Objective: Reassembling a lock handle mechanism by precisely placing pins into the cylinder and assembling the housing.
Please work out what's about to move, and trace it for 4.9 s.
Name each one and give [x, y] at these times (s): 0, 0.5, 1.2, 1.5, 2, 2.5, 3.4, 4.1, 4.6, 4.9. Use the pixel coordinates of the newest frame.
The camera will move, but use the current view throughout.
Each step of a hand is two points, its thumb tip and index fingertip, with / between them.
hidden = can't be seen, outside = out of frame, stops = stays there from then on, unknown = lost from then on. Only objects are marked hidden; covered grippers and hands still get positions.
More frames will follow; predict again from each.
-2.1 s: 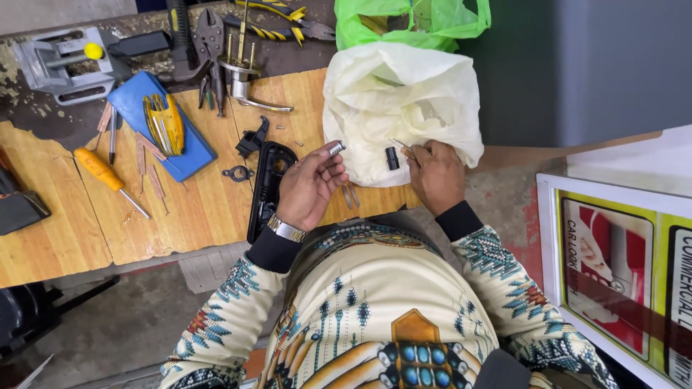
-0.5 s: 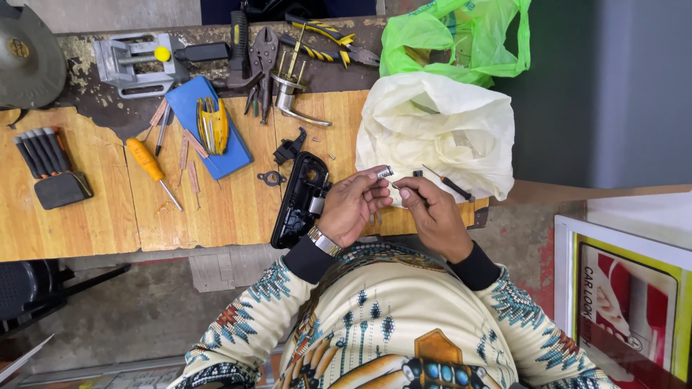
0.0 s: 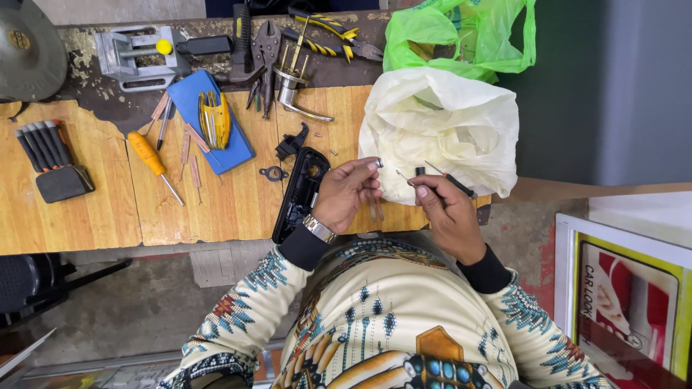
small silver lock cylinder: [377, 163] [364, 167] [349, 171] [350, 170] stops
pick with flat copper-brown handle: [410, 183] [429, 186] [442, 182] [442, 183] [440, 187] [423, 206] [404, 184] stops
flat silver metal strip tool: [373, 210] [373, 210] [373, 210] [373, 210] [373, 210] [370, 219] [364, 236] [377, 227] [405, 201] [407, 195]
left hand: [372, 165]/[377, 157] [355, 173]/[347, 168] [348, 179]/[339, 175] [350, 180]/[341, 174] [349, 187]/[345, 169] [402, 202]/[405, 187] [358, 237]/[361, 227] [372, 222]/[375, 213] [395, 205]/[400, 191] [400, 200]/[405, 185]
right hand: [424, 184]/[411, 180] [442, 188]/[430, 183] [453, 183]/[438, 177] [454, 184]/[439, 178] [452, 188]/[438, 183] [433, 206]/[419, 200] [366, 210]/[372, 207] [391, 218]/[396, 215] [422, 206]/[417, 194] [423, 200]/[416, 189]

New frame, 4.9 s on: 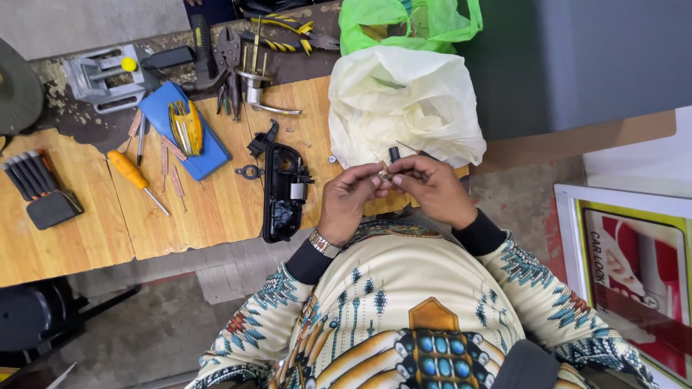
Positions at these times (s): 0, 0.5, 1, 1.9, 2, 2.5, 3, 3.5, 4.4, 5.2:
flat silver metal strip tool: [384, 175] [384, 180] [376, 183] [377, 181] [379, 183] [379, 181] [380, 184] [380, 187] [378, 176] [362, 201]
left hand: [376, 180]/[379, 166] [385, 186]/[385, 166] [380, 187]/[382, 175] [377, 188]/[380, 179] [377, 187]/[380, 178] [379, 189]/[382, 180] [380, 191]/[382, 183] [382, 194]/[380, 186] [371, 181]/[372, 162] [360, 212]/[362, 201]
right hand: [397, 176]/[389, 167] [394, 179]/[391, 169] [385, 181]/[382, 174] [386, 184]/[385, 175] [386, 186]/[386, 175] [386, 188]/[387, 175] [384, 192]/[383, 179] [385, 195]/[382, 182] [383, 168]/[381, 163] [376, 196]/[376, 192]

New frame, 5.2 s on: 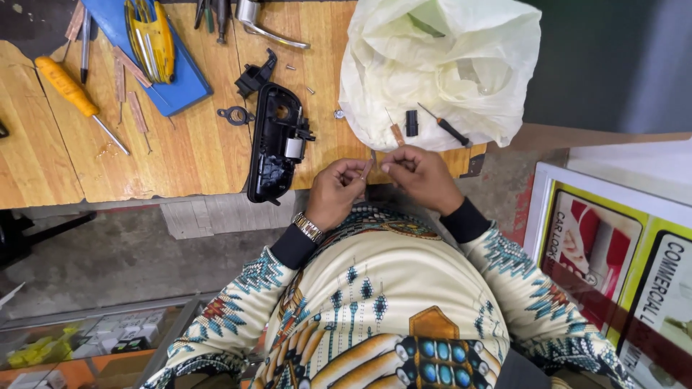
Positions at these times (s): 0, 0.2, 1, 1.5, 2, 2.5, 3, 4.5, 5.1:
left hand: [361, 181]/[365, 168] [366, 183]/[374, 169] [365, 177]/[377, 166] [371, 172]/[375, 166] [376, 174]/[376, 177] [377, 175]/[381, 173] [362, 167]/[371, 163] [354, 167]/[367, 158] [355, 167]/[367, 158]
right hand: [384, 166]/[384, 162] [389, 164]/[387, 162] [390, 168]/[383, 160] [385, 171]/[380, 163] [386, 176]/[382, 161] [386, 177]/[385, 166] [373, 167]/[376, 156] [371, 166]/[371, 154] [371, 167]/[370, 155]

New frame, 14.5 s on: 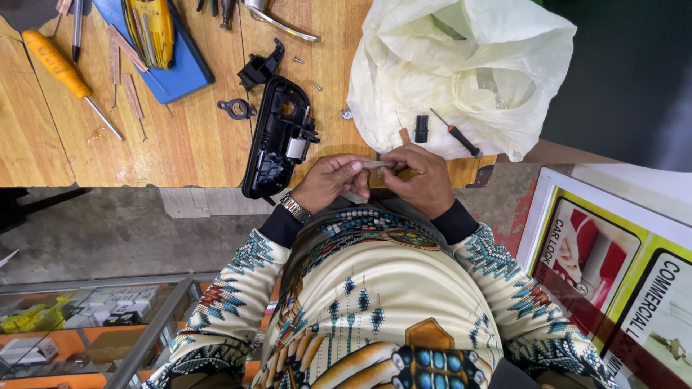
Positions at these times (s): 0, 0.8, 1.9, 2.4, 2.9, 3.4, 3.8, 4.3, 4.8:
flat silver metal strip tool: [374, 164] [373, 165] [370, 159] [357, 158] [345, 190] [340, 208] [339, 216] [356, 187] [334, 155]
left hand: [360, 163]/[373, 160] [360, 164]/[373, 160] [357, 162]/[370, 157] [341, 163]/[351, 161] [329, 190]/[338, 187] [321, 203]/[330, 202] [325, 211]/[334, 212] [341, 190]/[348, 187] [327, 170]/[330, 165]
right hand: [381, 167]/[382, 158] [377, 170]/[379, 158] [397, 166]/[400, 153] [382, 169]/[386, 159] [357, 165]/[356, 156] [347, 170]/[349, 161] [357, 166]/[359, 156] [381, 150]/[385, 140] [403, 155]/[404, 146]

